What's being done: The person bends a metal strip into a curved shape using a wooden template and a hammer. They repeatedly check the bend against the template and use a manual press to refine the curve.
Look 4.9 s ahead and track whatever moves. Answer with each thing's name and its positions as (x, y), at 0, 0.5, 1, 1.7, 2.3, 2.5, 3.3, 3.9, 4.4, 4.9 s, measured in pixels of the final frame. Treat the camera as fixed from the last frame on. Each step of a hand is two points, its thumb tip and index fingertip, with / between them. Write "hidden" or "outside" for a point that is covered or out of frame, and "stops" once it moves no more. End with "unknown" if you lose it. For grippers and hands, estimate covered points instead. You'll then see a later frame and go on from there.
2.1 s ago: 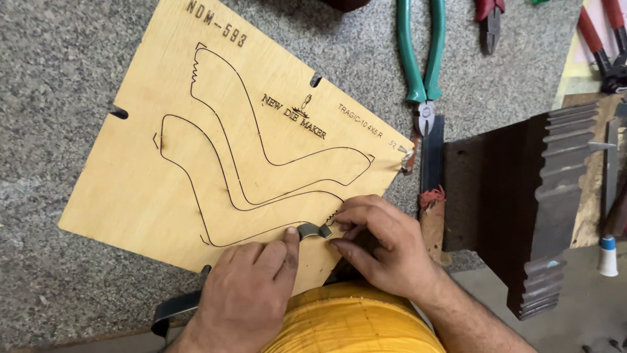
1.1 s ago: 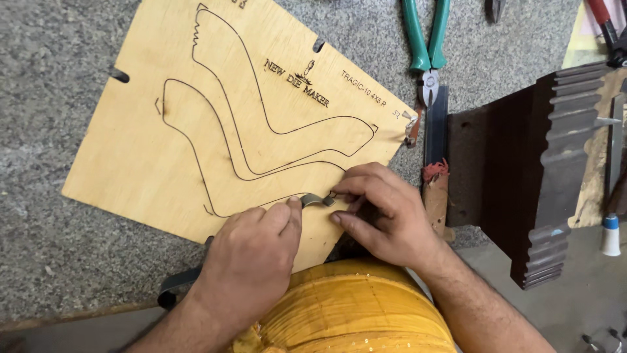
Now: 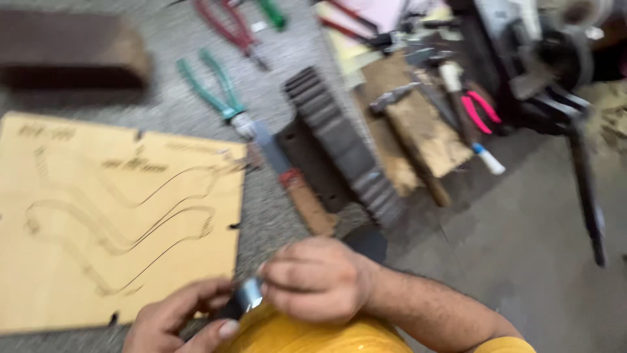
bent steel strip: (243, 297) hidden hidden (491, 172) (492, 174) (490, 175) (497, 168) (497, 170) (549, 184) (230, 340)
cross-peen hammer with wooden handle: (408, 139) (402, 156) (401, 190) (553, 221) (574, 191) (551, 189) (549, 190) (539, 192) (532, 207) (424, 175)
right hand: (271, 292)/(267, 288) (402, 173)/(413, 159) (410, 232)/(395, 208) (529, 257)/(542, 235) (546, 224)/(567, 201) (539, 229)/(552, 203) (541, 227)/(559, 200) (537, 228)/(546, 199) (523, 243)/(543, 204) (438, 198)/(441, 171)

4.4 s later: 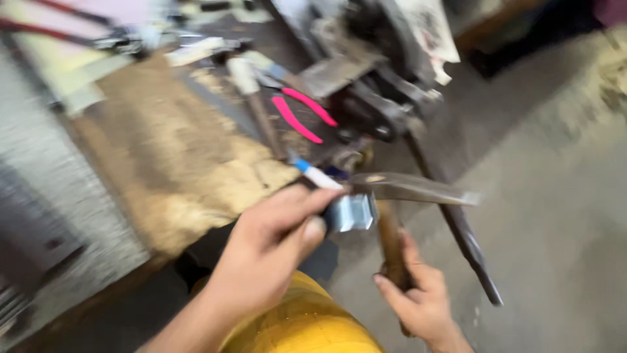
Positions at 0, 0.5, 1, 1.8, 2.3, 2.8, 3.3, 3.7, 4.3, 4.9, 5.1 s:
bent steel strip: (345, 214) outside outside outside outside outside outside (91, 313) (59, 323) (72, 319) (76, 318)
cross-peen hammer with wooden handle: (390, 230) (253, 182) (148, 160) (148, 160) (148, 160) (148, 160) (238, 152) (242, 149) (220, 301) (194, 343) (188, 331)
left hand: (313, 244)/(325, 204) outside outside outside outside outside outside (81, 293)/(78, 295) (49, 297)/(49, 302) (67, 292)/(63, 300) (73, 290)/(68, 300)
right hand: (378, 279)/(402, 227) (259, 217)/(259, 182) outside outside outside outside (253, 188)/(264, 160) (254, 202)/(268, 164) outside/(242, 337) outside outside/(224, 350)

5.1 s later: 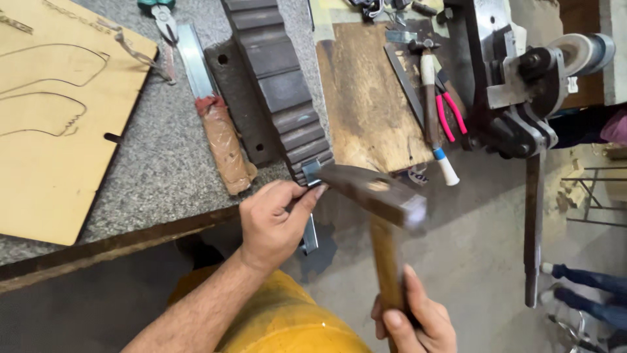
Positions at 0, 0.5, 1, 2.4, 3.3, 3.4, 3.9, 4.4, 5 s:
bent steel strip: (310, 216) (305, 214) (308, 220) (301, 201) outside outside outside outside outside
cross-peen hammer with wooden handle: (386, 250) (412, 255) (401, 262) (422, 199) (377, 146) stops
left hand: (317, 192)/(305, 200) (314, 191)/(303, 196) (315, 190)/(303, 196) (305, 202)/(294, 200) outside outside outside outside outside
right hand: (401, 319)/(409, 271) (404, 310)/(408, 274) (398, 306)/(401, 269) (411, 259)/(431, 221) (182, 214)/(181, 191) (113, 200)/(105, 174) (47, 152)/(20, 129) (48, 153)/(29, 129) (43, 163)/(25, 144)

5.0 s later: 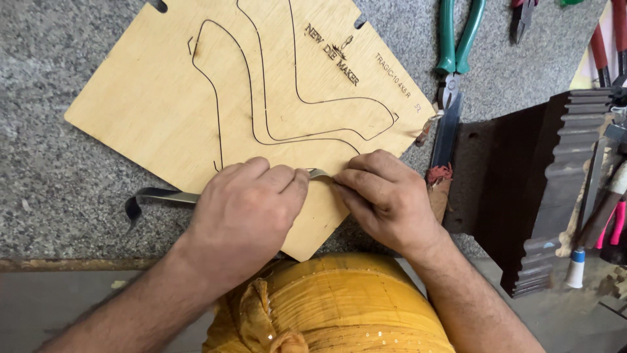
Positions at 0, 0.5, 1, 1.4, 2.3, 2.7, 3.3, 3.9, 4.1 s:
bent steel strip: (192, 199) (305, 191) (365, 230) (517, 201) (517, 197) (513, 201) (527, 203) (519, 200) (500, 196)
cross-peen hammer with wooden handle: (552, 230) (552, 230) (552, 230) (528, 203) (591, 249) (624, 261) (593, 227) (592, 229) (548, 208)
left hand: (289, 199)/(299, 174) (282, 222)/(287, 206) (344, 237)/(350, 208) (522, 202)/(498, 185) (523, 207)/(488, 186) (519, 207)/(487, 182) (528, 211)/(500, 179) (523, 207)/(486, 184) (497, 211)/(475, 183)
right hand: (339, 190)/(339, 175) (349, 199)/(349, 183) (448, 261)/(466, 245) (520, 218)/(549, 202) (564, 274)/(622, 248) (591, 283)/outside (589, 263)/outside (574, 258)/outside (543, 225)/(573, 184)

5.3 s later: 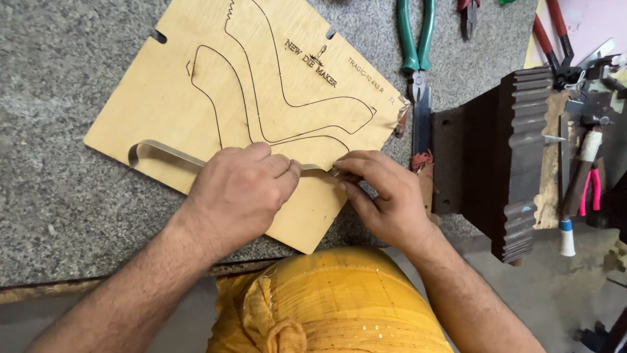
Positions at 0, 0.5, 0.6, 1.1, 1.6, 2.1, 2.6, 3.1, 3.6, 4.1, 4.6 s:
bent steel strip: (198, 163) (200, 166) (200, 165) (214, 170) (451, 226) (478, 194) (482, 193) (379, 211) (484, 189) (486, 191) (368, 228)
cross-peen hammer with wooden handle: (551, 139) (551, 139) (551, 139) (551, 139) (551, 139) (509, 197) (591, 252) (561, 236) (572, 247) (569, 249) (567, 210)
left hand: (279, 183)/(289, 168) (282, 188)/(290, 173) (283, 188)/(291, 172) (298, 193)/(307, 182) (447, 237)/(438, 218) (474, 199)/(470, 192) (480, 196)/(480, 192) (480, 193)/(480, 187) (481, 190)/(481, 182) (483, 194)/(484, 188) (471, 218)/(477, 185)
right hand: (342, 185)/(341, 164) (340, 177)/(338, 168) (340, 177)/(338, 169) (349, 187)/(349, 175) (533, 242)/(570, 238) (498, 221)/(511, 202) (557, 283)/(605, 250) (552, 283)/(595, 243) (551, 291)/(595, 258) (546, 287)/(589, 249) (545, 240)/(570, 197)

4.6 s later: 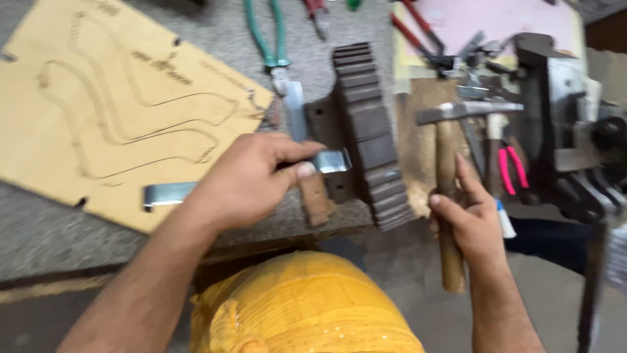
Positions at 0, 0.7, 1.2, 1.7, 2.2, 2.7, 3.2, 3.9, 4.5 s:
bent steel strip: (196, 192) (67, 179) (56, 157) (61, 158) (65, 154) (176, 88) (320, 124) (380, 144) (389, 149)
cross-peen hammer with wooden handle: (447, 172) (438, 131) (438, 131) (438, 131) (438, 131) (438, 131) (423, 191) (461, 212) (429, 305)
left hand: (306, 175)/(315, 146) (149, 174)/(167, 166) (139, 168)/(147, 166) (140, 169)/(145, 168) (146, 164)/(148, 167) (167, 167)/(144, 132) (345, 189)/(337, 178) (390, 197)/(380, 189) (395, 190)/(380, 187)
right hand: (433, 205)/(451, 160) (355, 188)/(360, 172) (191, 168)/(181, 151) (191, 167)/(182, 154) (187, 167)/(181, 153) (256, 186)/(252, 179) (429, 230)/(444, 216) (445, 277)/(446, 258) outside/(477, 348)

